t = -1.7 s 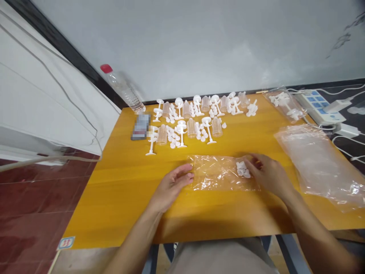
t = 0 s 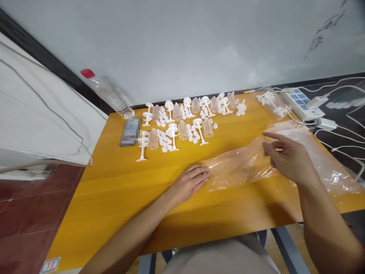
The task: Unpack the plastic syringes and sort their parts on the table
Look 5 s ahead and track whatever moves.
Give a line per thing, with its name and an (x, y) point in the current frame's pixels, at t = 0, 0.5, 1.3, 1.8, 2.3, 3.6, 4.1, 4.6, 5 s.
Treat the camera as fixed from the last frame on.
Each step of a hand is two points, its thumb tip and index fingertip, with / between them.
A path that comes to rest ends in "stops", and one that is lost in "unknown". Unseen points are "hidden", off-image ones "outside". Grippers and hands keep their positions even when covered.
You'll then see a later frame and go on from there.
bunch of small white nozzles: hidden hidden (195, 178) (195, 178) hidden (227, 132) (218, 132) stops
clear plastic bag: (272, 103) (272, 103) (272, 103) (272, 103) (272, 103) (272, 103) (264, 96) (250, 100) (227, 107)
white syringe plunger with cap: hidden hidden hidden hidden hidden hidden (263, 97) (245, 102) (219, 108)
small white nozzle: hidden hidden (200, 171) (221, 134) (217, 129) hidden hidden hidden hidden
small white nozzle: hidden hidden (189, 183) (185, 169) (211, 154) hidden hidden hidden hidden
left hand: (206, 181)/(214, 177) (205, 180)/(213, 177) (190, 188)/(193, 178) (188, 170)/(188, 168) (212, 159)/(212, 140) (223, 132)/(224, 131) (210, 130)/(210, 127) (211, 142)/(213, 135) (170, 118)/(168, 102)

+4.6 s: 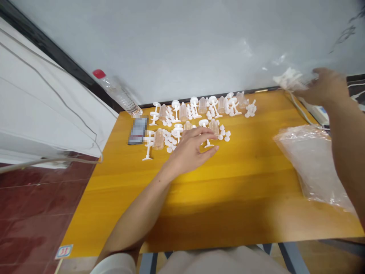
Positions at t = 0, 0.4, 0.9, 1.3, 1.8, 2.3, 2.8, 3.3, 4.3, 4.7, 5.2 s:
clear plastic bag: (262, 102) (235, 111) (213, 175) (212, 174) (203, 173) (216, 178) (212, 197) (213, 193) (214, 206) (218, 215) (218, 213)
clear syringe barrel: hidden (247, 121) (230, 173) (226, 173) (228, 174) (161, 157) (212, 164) (216, 162) (216, 157) (218, 159) (215, 160)
white syringe plunger with cap: (255, 103) (227, 111) (210, 173) (207, 171) (199, 164) (56, 152) (184, 163) (191, 164) (191, 159) (195, 161) (190, 161)
small white nozzle: hidden hidden hidden hidden hidden (195, 161) (232, 165) (236, 161) (244, 154) (243, 156) (245, 134)
bunch of white nozzles with a long tip: hidden hidden hidden hidden hidden (242, 169) (241, 174) (241, 180) stops
left hand: (216, 147)/(219, 140) (172, 125)/(172, 105) (195, 181)/(200, 176) (200, 178)/(201, 174) (185, 162)/(175, 152) outside/(57, 163) (176, 162)/(173, 158) (207, 171)/(203, 157) (206, 164)/(203, 153) (206, 160)/(203, 154) (203, 172)/(198, 157)

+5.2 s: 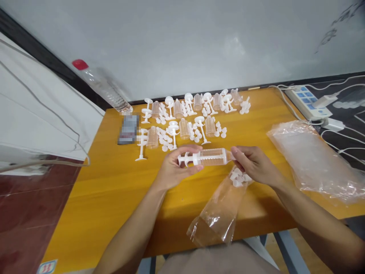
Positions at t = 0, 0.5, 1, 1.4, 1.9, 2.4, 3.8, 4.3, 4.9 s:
clear plastic bag: (220, 209) (222, 206) (222, 206) (222, 206) (222, 206) (222, 206) (222, 206) (222, 206) (216, 176)
clear syringe barrel: (214, 157) (207, 151) (209, 150) (219, 128) (240, 121) (239, 124) stops
white syringe plunger with cap: (189, 159) (188, 156) (187, 155) (193, 139) (214, 121) (235, 130) (229, 128) stops
small white nozzle: (242, 130) (241, 117) (237, 117) hidden hidden hidden hidden hidden hidden
left hand: (203, 170)/(197, 154) (193, 150)/(191, 148) (193, 150)/(190, 147) (207, 140)/(200, 127) (222, 121)/(211, 123) (235, 116)/(229, 121) (229, 117)/(226, 116) (220, 253)/(228, 257) (203, 202)/(198, 180)
right hand: (230, 150)/(240, 165) (243, 122)/(240, 121) (236, 121)/(233, 117) (229, 132)/(222, 132) (236, 117)/(245, 122) (236, 116)/(242, 126) (238, 113)/(239, 122) (250, 157)/(249, 151) (246, 166)/(244, 167)

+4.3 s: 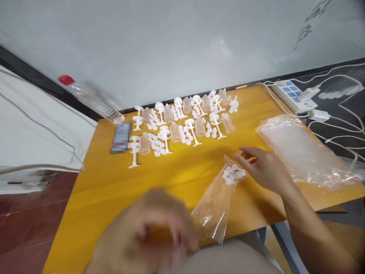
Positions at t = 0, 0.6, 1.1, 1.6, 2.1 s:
clear plastic bag: (217, 199) (207, 176) (211, 172) (215, 167) (222, 167)
bunch of white nozzles with a long tip: (233, 174) (229, 169) (225, 169) (198, 173) (200, 175)
left hand: (195, 249)/(203, 251) (194, 203)/(190, 182) (181, 184)/(186, 182) (187, 182)/(189, 174) (196, 185)/(200, 171)
right hand: (237, 154)/(238, 148) (236, 163)/(235, 165) (238, 157)/(241, 156) (239, 156)/(241, 150) (237, 154)/(238, 146)

